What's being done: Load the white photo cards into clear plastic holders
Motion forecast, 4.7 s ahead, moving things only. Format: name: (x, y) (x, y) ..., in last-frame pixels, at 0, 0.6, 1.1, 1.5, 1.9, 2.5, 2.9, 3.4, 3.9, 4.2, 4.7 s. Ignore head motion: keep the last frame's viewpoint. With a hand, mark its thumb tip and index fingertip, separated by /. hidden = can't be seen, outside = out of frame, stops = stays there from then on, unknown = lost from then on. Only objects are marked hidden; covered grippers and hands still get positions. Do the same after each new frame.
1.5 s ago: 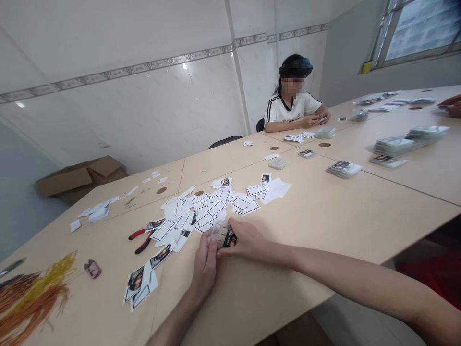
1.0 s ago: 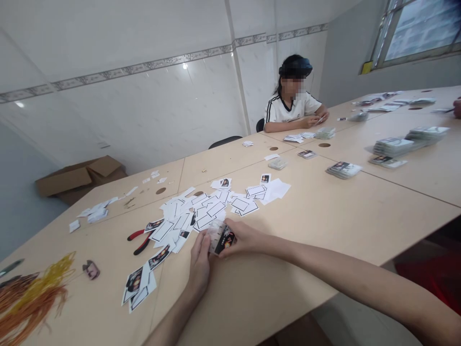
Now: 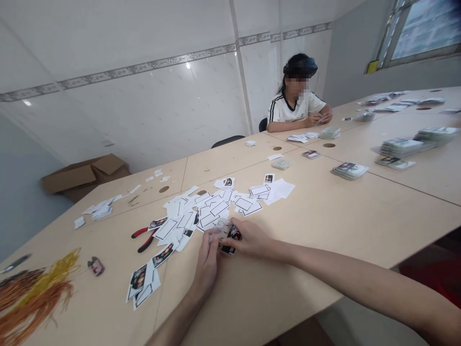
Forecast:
clear plastic holder with photo card: (228, 237) (226, 243) (220, 247) (219, 246) (223, 243) (227, 239) (226, 241) (218, 248) (217, 251) (217, 251) (222, 250)
left hand: (218, 236)/(222, 233) (213, 237)/(218, 235) (209, 235)/(213, 236) (207, 235)/(213, 236) (211, 236)/(216, 237) (218, 241)/(220, 236) (216, 240)/(220, 237) (203, 240)/(212, 244) (202, 238)/(211, 246) (202, 238)/(211, 246) (207, 238)/(214, 241)
right hand: (223, 243)/(231, 235) (226, 226)/(236, 240) (229, 244)/(228, 247) (230, 248)/(221, 245) (225, 260)/(223, 243) (223, 264)/(226, 239) (223, 253)/(225, 246) (222, 245)/(223, 254) (225, 258)/(214, 258) (226, 263)/(214, 254) (221, 270)/(218, 244)

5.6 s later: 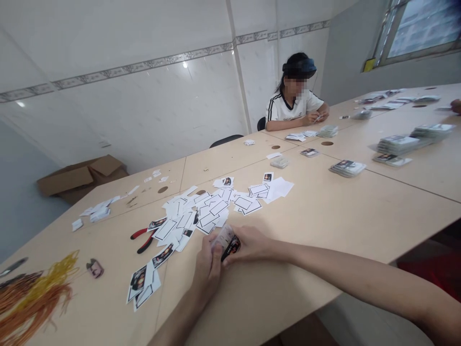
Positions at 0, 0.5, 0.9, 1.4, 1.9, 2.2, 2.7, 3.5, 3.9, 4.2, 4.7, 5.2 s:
clear plastic holder with photo card: (226, 243) (223, 247) (218, 251) (217, 253) (225, 242) (224, 244) (219, 248) (223, 224) (234, 232) (236, 234) (237, 238) (224, 233)
left hand: (219, 244)/(220, 236) (210, 239)/(215, 240) (204, 239)/(209, 244) (202, 239)/(209, 243) (212, 240)/(217, 238) (210, 238)/(215, 238) (204, 237)/(209, 241) (226, 237)/(218, 229) (226, 236)/(221, 230) (231, 240)/(226, 235) (228, 241)/(227, 235) (215, 234)/(213, 235)
right hand: (224, 266)/(227, 243) (221, 252)/(222, 249) (222, 244)/(223, 262) (226, 261)/(217, 259) (221, 270)/(222, 240) (221, 256)/(220, 248) (223, 238)/(226, 252) (231, 219)/(229, 211) (229, 226)/(230, 218) (231, 220)/(233, 223) (232, 219)/(238, 225) (224, 250)/(219, 224)

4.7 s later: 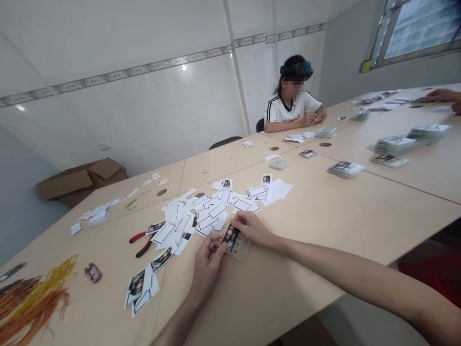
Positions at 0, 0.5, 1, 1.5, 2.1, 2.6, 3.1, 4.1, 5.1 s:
clear plastic holder with photo card: (236, 241) (222, 236) (236, 205) (294, 159) (340, 166) (344, 166) stops
left hand: (227, 244)/(225, 238) (214, 237)/(212, 239) (210, 235)/(216, 235) (212, 236)/(221, 240) (211, 236)/(221, 241) (215, 237)/(222, 240) (215, 237)/(221, 241) (215, 239)/(221, 243) (221, 234)/(223, 231)
right hand: (231, 222)/(237, 228) (223, 254)/(218, 227) (238, 206)/(232, 199) (289, 165)/(297, 154) (337, 172)/(340, 163) (336, 167)/(344, 155) (274, 195)/(271, 187) (266, 185)/(262, 181) (227, 191)/(226, 182)

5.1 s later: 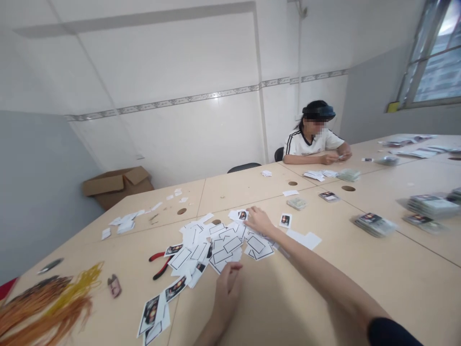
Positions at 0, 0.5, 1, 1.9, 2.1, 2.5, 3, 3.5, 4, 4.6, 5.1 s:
white photo card: (242, 215) (245, 215) (240, 213) (246, 205) (253, 207) (259, 212) stops
white photo card: hidden hidden hidden hidden hidden hidden (250, 233) (268, 230) (265, 226) stops
left hand: (241, 273)/(242, 270) (241, 273)/(244, 276) (240, 275)/(243, 279) (240, 273)/(243, 279) (242, 276)/(246, 279) (251, 239)/(253, 233) (252, 231)/(253, 227) (260, 231)/(256, 226) (258, 231)/(254, 229) (265, 236)/(261, 234) (264, 235)/(261, 233)
right hand: (246, 223)/(246, 212) (251, 215)/(251, 217) (239, 215)/(241, 211) (247, 202)/(249, 205) (255, 203)/(255, 206) (263, 211)/(262, 208) (263, 204)/(263, 207) (271, 222)/(269, 223) (274, 227)/(272, 219) (267, 235)/(266, 233) (270, 232)/(267, 231)

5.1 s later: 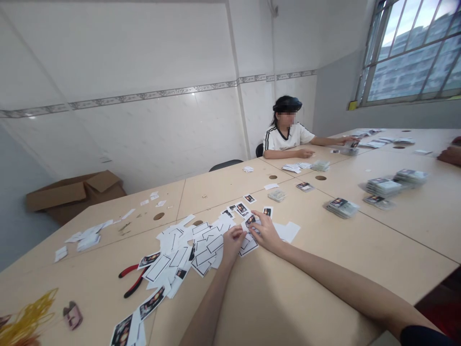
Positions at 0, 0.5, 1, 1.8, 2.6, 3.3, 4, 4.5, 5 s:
white photo card: (251, 223) (252, 221) (256, 222) (261, 220) (255, 217) (251, 231) (245, 230) (247, 228) (241, 230)
left hand: (247, 233)/(244, 231) (244, 231)/(242, 230) (237, 229)/(235, 228) (226, 229)/(224, 228) (197, 223)/(194, 220) (242, 229)/(247, 226) (247, 232)/(246, 229) (246, 232)/(243, 233) (245, 232)/(242, 233)
right hand: (252, 229)/(249, 228) (254, 226)/(252, 225) (256, 224)/(254, 224) (261, 217)/(260, 219) (260, 217)/(257, 220) (249, 242)/(244, 225) (251, 240)/(244, 224) (256, 224)/(248, 220) (282, 204)/(279, 194)

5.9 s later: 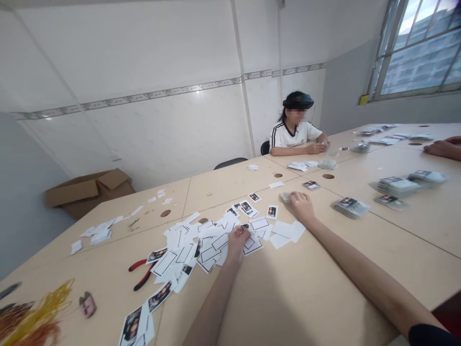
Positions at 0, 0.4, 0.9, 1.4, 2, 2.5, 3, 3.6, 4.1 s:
white photo card: (246, 229) (245, 228) (246, 228) (246, 228) (249, 233) (250, 233) (255, 233) (258, 229) (260, 225)
clear plastic holder: hidden hidden (293, 198) (311, 186) (256, 225) (258, 232) (254, 240) (255, 239) (250, 232)
left hand: (250, 230)/(246, 231) (250, 230)/(246, 230) (250, 230)/(247, 231) (249, 229)/(247, 229) (252, 234)/(249, 230) (254, 238)/(251, 231) (257, 237)/(255, 231) (256, 237)/(255, 226) (255, 236)/(247, 215)
right hand: (294, 202)/(289, 199) (294, 202)/(290, 199) (294, 196)/(292, 195) (321, 183)/(316, 183) (263, 225)/(265, 219) (259, 244)/(257, 229) (264, 240)/(256, 233) (266, 227)/(263, 229) (266, 224)/(266, 225)

